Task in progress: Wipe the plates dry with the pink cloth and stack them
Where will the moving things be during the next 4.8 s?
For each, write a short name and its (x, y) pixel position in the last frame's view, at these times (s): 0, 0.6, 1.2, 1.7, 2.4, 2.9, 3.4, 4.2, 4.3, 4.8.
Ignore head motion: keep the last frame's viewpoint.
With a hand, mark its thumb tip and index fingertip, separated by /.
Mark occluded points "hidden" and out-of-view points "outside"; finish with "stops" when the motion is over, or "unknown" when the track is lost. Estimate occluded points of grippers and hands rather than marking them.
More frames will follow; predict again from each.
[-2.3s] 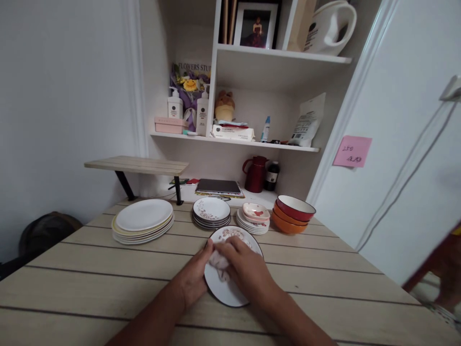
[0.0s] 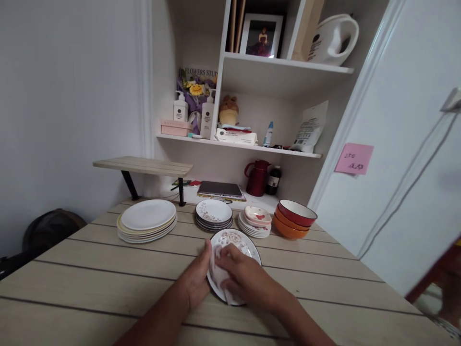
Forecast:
pale pink cloth: (220, 272) (228, 240) (242, 255) (222, 278) (223, 287) (224, 248) (244, 267) (243, 267) (243, 255) (232, 287)
right hand: (227, 289)/(212, 267) (236, 253)/(228, 235) (250, 263)/(239, 247) (230, 289)/(214, 272) (233, 301)/(215, 283) (229, 261)/(221, 241) (254, 278)/(238, 258) (257, 282)/(237, 263) (252, 267)/(237, 248) (242, 299)/(220, 282)

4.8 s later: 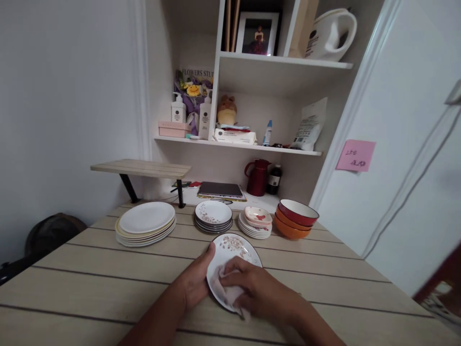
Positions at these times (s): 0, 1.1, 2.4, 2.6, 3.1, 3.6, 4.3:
white floral plate with dark rim: (235, 272) (232, 262) stops
pale pink cloth: (232, 290) (227, 289) (248, 260) (237, 281) (250, 256) (221, 259) (225, 235)
left hand: (218, 243)/(236, 248) (211, 240)/(232, 246) (212, 240)/(226, 244) (213, 240)/(230, 245) (214, 242)/(229, 246) (212, 240)/(231, 244) (215, 243)/(228, 242)
right hand: (243, 303)/(219, 285) (238, 297)/(219, 289) (254, 266)/(245, 259) (244, 288)/(234, 276) (250, 255)/(245, 248) (224, 275)/(211, 253) (230, 269)/(218, 239)

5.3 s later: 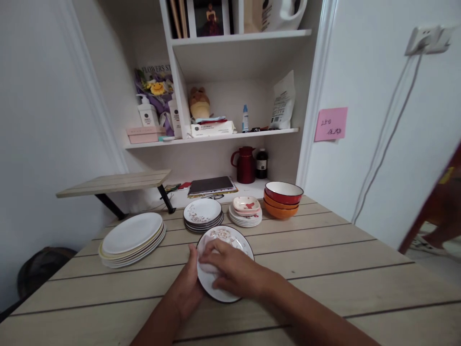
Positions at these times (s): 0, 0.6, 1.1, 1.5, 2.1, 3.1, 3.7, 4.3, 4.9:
pale pink cloth: (209, 265) (226, 232) (233, 277) (224, 236) (243, 263) (234, 243) (219, 274) (224, 236) (238, 274)
right hand: (217, 289)/(200, 266) (230, 243)/(221, 232) (245, 284)/(223, 275) (229, 247)/(218, 232) (245, 271)/(232, 259) (241, 250)/(232, 240) (235, 287)/(212, 281) (230, 252)/(219, 233) (245, 276)/(228, 268)

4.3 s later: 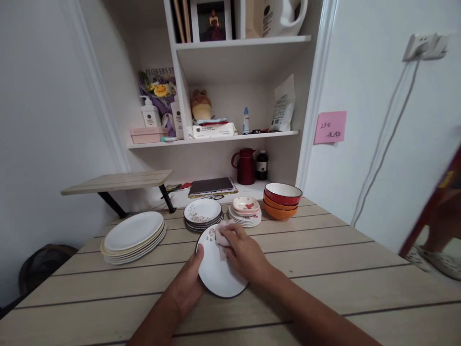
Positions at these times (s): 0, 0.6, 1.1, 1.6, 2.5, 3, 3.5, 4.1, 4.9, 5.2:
pale pink cloth: (224, 235) (237, 272) (209, 252) (234, 243) (231, 239) (219, 277) (214, 242) (229, 263) (238, 250) (217, 274)
right hand: (229, 251)/(219, 232) (244, 275)/(228, 266) (220, 274)/(201, 255) (240, 256)/(230, 243) (237, 251)/(225, 237) (229, 293)/(210, 279) (221, 261)/(209, 245) (240, 278)/(221, 264) (247, 263)/(232, 251) (231, 287)/(212, 274)

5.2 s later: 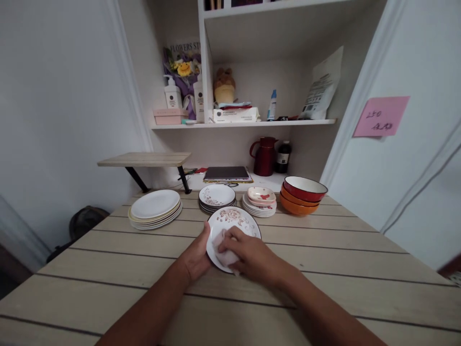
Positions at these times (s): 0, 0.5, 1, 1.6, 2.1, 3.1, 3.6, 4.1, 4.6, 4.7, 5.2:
pale pink cloth: (225, 251) (241, 256) (246, 224) (224, 265) (239, 223) (224, 231) (240, 235) (242, 236) (237, 246) (237, 245) (229, 249)
right hand: (238, 264)/(222, 250) (250, 271)/(237, 256) (247, 234)/(241, 220) (234, 278)/(216, 266) (240, 241)/(233, 221) (226, 246)/(214, 222) (241, 244)/(237, 228) (252, 236)/(244, 213) (245, 264)/(230, 242) (249, 266)/(231, 236) (239, 255)/(229, 233)

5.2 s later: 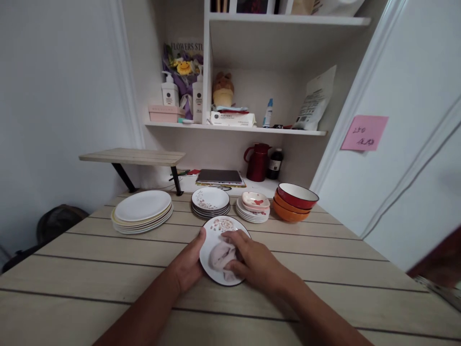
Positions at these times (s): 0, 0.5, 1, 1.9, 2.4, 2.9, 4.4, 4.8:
pale pink cloth: (223, 258) (234, 235) (216, 259) (218, 246) (226, 219) (239, 248) (217, 279) (241, 227)
right hand: (233, 263)/(224, 240) (244, 238)/(235, 226) (219, 281)/(209, 267) (227, 275)/(223, 278) (228, 234)/(222, 216) (247, 262)/(235, 256) (228, 292)/(217, 284) (240, 235)/(238, 232)

